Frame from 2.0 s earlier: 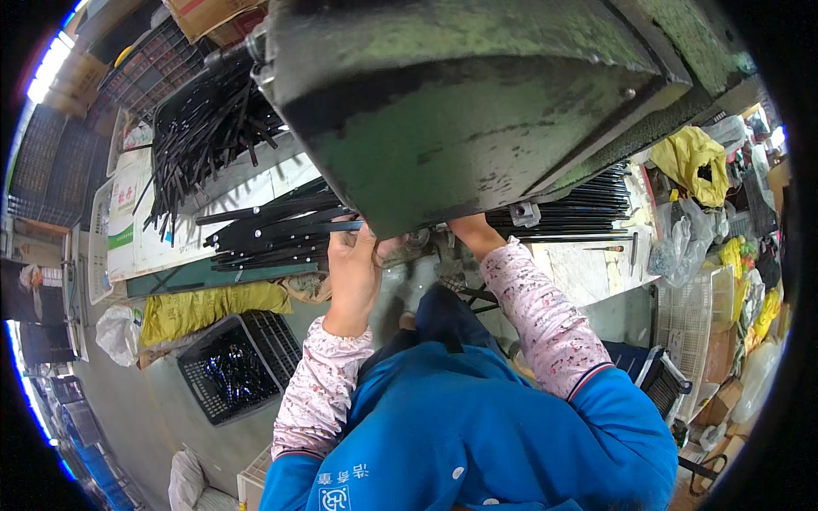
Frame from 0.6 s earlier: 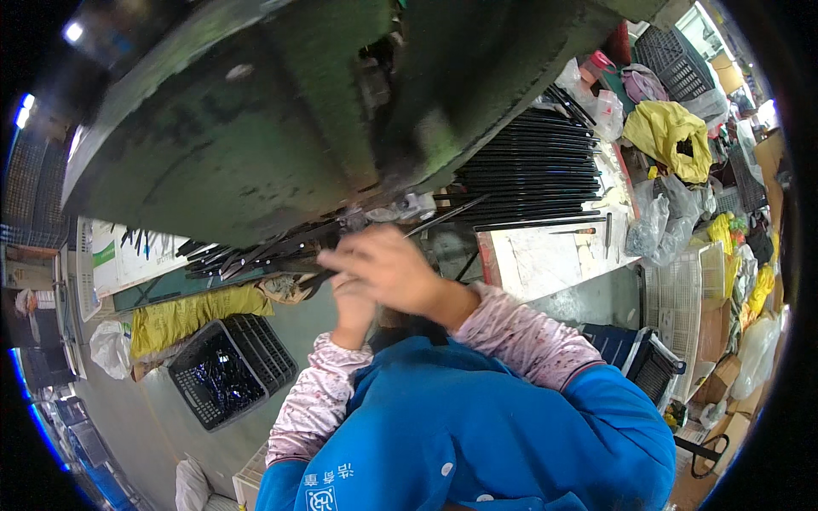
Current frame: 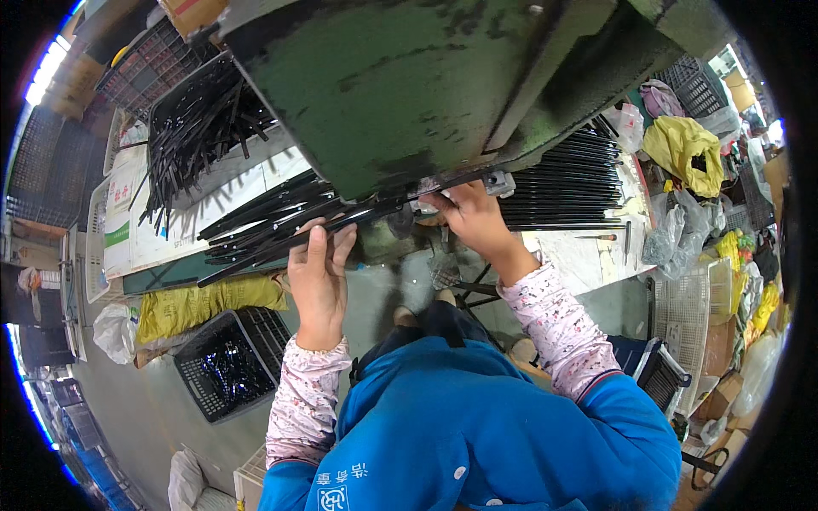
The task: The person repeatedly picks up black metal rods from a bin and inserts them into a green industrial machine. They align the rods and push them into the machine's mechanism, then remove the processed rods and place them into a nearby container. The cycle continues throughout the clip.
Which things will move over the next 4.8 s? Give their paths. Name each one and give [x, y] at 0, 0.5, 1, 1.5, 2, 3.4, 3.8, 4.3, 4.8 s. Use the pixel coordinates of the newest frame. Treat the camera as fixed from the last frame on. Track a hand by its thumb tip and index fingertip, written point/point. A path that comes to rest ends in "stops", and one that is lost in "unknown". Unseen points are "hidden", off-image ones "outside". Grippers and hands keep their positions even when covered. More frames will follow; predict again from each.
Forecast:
black riveted metal linkage: [304, 230] [323, 233] [319, 306] [331, 215] [362, 205] [323, 237] [337, 233] [328, 225] [323, 233]
black metal rod: [313, 238] [337, 237] [349, 305] hidden hidden hidden hidden hidden hidden
left hand: [314, 228]/[324, 220] [341, 205]/[331, 203] [378, 295]/[388, 280] [319, 181]/[326, 175] [352, 174]/[352, 172] [354, 228]/[342, 215] [350, 220]/[342, 210] [356, 210]/[362, 208] [368, 213]/[376, 215]
right hand: [428, 204]/[427, 183] [442, 206]/[451, 178] [431, 183]/[432, 171] [435, 180]/[435, 163] [448, 198]/[439, 186] [426, 223]/[430, 207] [425, 205]/[428, 191] [432, 208]/[431, 201] [454, 195]/[455, 177]

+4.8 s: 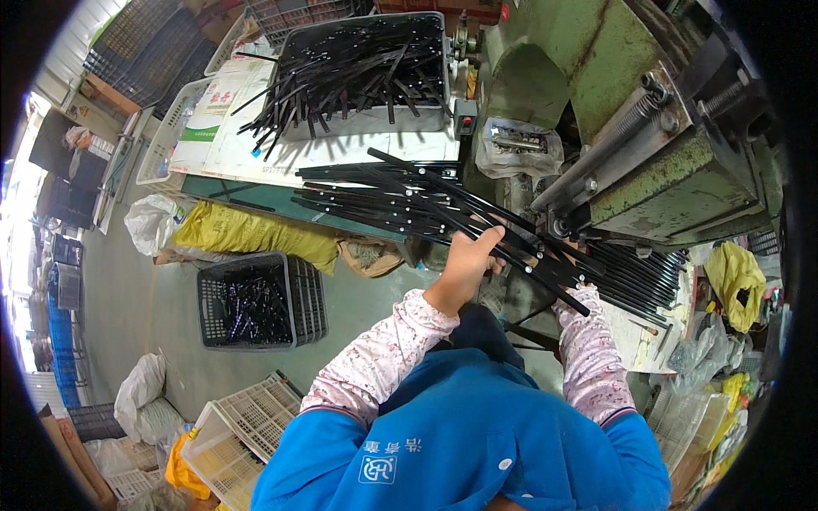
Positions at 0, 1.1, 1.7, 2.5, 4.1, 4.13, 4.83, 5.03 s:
black riveted metal linkage: [476, 227] [387, 198] [387, 198] [387, 198] hidden hidden hidden hidden
black riveted metal linkage: hidden [397, 58] [411, 162] [502, 274] [539, 302] [538, 302] [527, 284] [520, 281]
black metal rod: hidden hidden hidden hidden [595, 255] [595, 254] [560, 239] [550, 243]
left hand: [501, 227]/[506, 232] [411, 73]/[404, 66] [418, 188]/[416, 188] [496, 197]/[502, 212] [517, 252]/[512, 235] [516, 251]/[511, 235] [502, 283]/[500, 289] [535, 311]/[533, 308]
right hand: [549, 241]/[555, 224] [550, 237]/[554, 240] [466, 290]/[469, 278] [499, 287]/[507, 279] [543, 261]/[536, 239] [543, 261]/[536, 239] [559, 249]/[561, 234] [558, 257]/[560, 243]

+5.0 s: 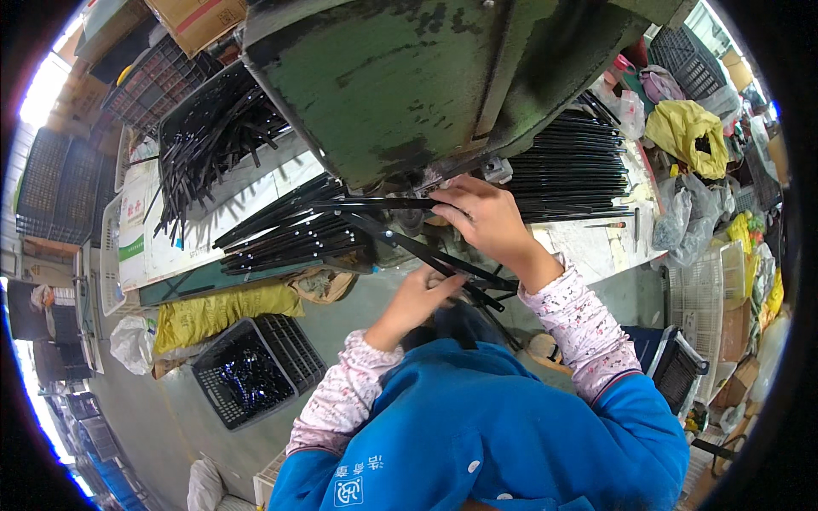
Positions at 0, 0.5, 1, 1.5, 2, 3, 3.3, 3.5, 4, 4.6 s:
black riveted metal linkage: [422, 253] [424, 241] [415, 229] [320, 236] [313, 228] [318, 236] [317, 239] [319, 240] [313, 228] [314, 236]
black metal rod: [428, 203] [469, 206] [450, 213] [356, 231] [344, 215] [344, 214] [326, 211] [320, 210] [304, 206] hidden
left hand: [457, 273]/[458, 270] [472, 247]/[491, 249] [456, 234]/[467, 231] [338, 233]/[353, 223] [320, 221]/[335, 211] [331, 229]/[341, 221] [329, 231]/[339, 219] [334, 230]/[343, 221] [367, 212]/[366, 201] [371, 215]/[367, 205]
right hand: [443, 212]/[439, 198] [442, 210]/[441, 196] [455, 224]/[454, 210] [451, 182]/[451, 169] [441, 194]/[425, 176] [431, 213]/[430, 198] [432, 210]/[433, 197] [433, 213]/[434, 196] [435, 182]/[435, 172] [422, 203]/[422, 194]

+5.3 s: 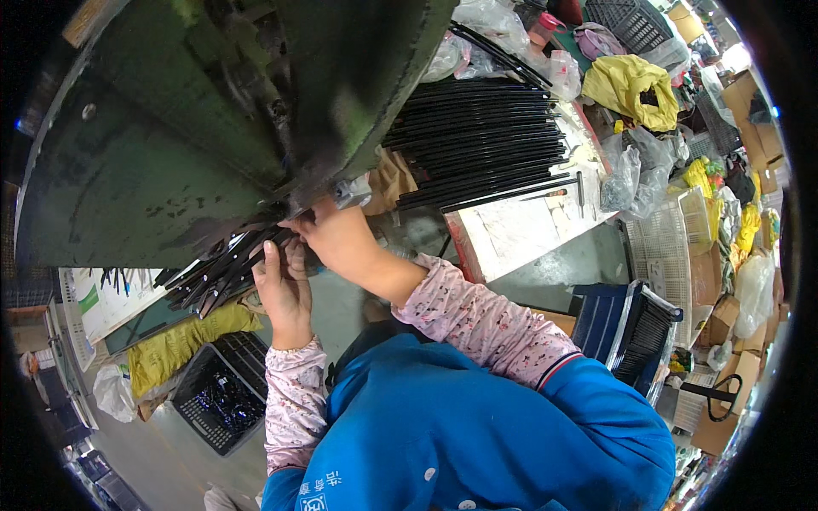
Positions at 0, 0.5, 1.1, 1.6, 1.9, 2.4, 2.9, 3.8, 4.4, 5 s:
black riveted metal linkage: [243, 262] [245, 255] [237, 264] [225, 272] [225, 272] [234, 271] [251, 292] [295, 238] [256, 258] [259, 251]
black metal rod: [486, 193] [495, 191] [318, 254] [221, 286] [229, 283] [243, 278] [249, 292] hidden hidden hidden
left hand: [267, 245]/[272, 236] [272, 249]/[280, 246] [293, 263]/[302, 256] [247, 263]/[254, 256] [250, 268]/[259, 259] [350, 273]/[343, 259] [248, 284]/[257, 303] [273, 205]/[270, 198] [281, 247]/[278, 240] [284, 234]/[285, 226]
right hand: [286, 221]/[295, 207] [402, 201]/[401, 192] [349, 253]/[336, 221] [338, 203]/[332, 174] [336, 204]/[336, 184] [343, 203]/[337, 180] [363, 186]/[373, 174] [374, 188]/[368, 174] [331, 248]/[324, 227] [338, 212]/[338, 202]

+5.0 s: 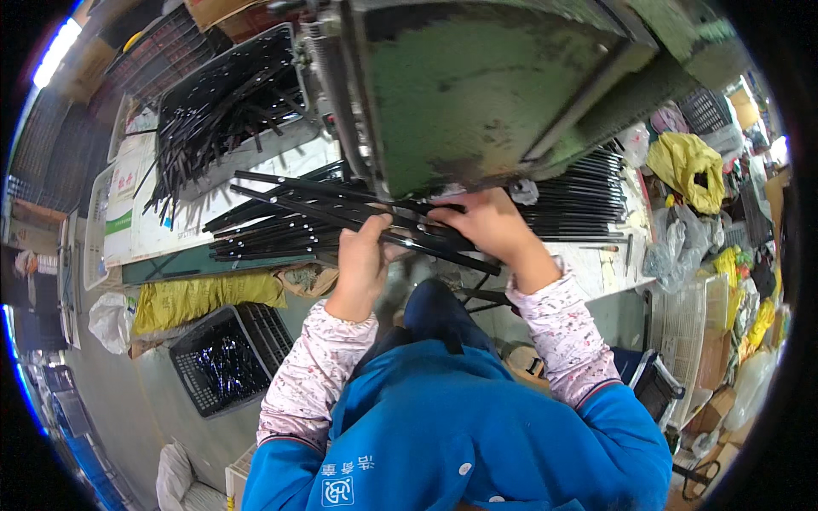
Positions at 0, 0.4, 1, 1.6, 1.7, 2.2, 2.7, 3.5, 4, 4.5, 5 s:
black riveted metal linkage: [368, 221] [377, 215] [284, 240] [277, 243] [277, 243] [277, 243] [277, 243] [277, 243] [277, 243] hidden hidden
black riveted metal linkage: hidden hidden hidden [159, 156] [159, 156] [155, 157] [142, 165] [394, 258] [446, 242] [436, 270] [427, 272]
left hand: [389, 215]/[390, 208] [400, 212]/[409, 217] [297, 228]/[305, 251] [176, 180]/[163, 185] [180, 172]/[160, 177] [160, 170]/[159, 173] [153, 171]/[147, 173] [355, 226]/[363, 221] [401, 199]/[401, 195] [381, 229]/[382, 233] [390, 256]/[388, 258]
right hand: [444, 211]/[443, 202] [466, 188]/[462, 173] [479, 186]/[477, 172] [481, 191]/[483, 182] [494, 205]/[496, 200] [499, 239]/[506, 209] [492, 240]/[495, 237] [441, 292]/[437, 287] [468, 227]/[463, 223] [423, 225]/[424, 207] [514, 247]/[510, 238]

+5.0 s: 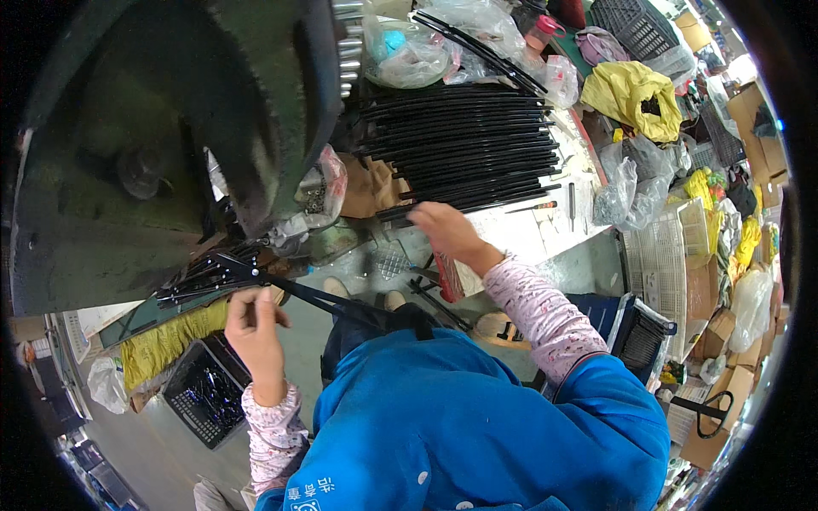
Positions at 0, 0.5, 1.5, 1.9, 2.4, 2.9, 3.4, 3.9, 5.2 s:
black riveted metal linkage: [307, 294] [307, 290] [301, 260] [305, 244] [210, 290] [212, 283] [212, 287] [217, 289] [208, 285]
black metal rod: [463, 204] [341, 221] [281, 246] [288, 245] [198, 290] [199, 280] [192, 284] [198, 284] hidden
left hand: [264, 290]/[266, 290] [214, 296]/[216, 285] [357, 255]/[369, 243] [339, 242]/[347, 232] [221, 285]/[227, 265] [220, 273]/[231, 266] [222, 274]/[230, 267] [224, 277]/[234, 280] [211, 271]/[226, 263]
right hand: [420, 231]/[413, 223] [324, 247]/[312, 234] [308, 233]/[307, 220] [318, 227]/[315, 212] [342, 193]/[341, 182] [298, 228]/[278, 210] [307, 233]/[291, 215] [310, 227]/[295, 215] [325, 198]/[331, 178]

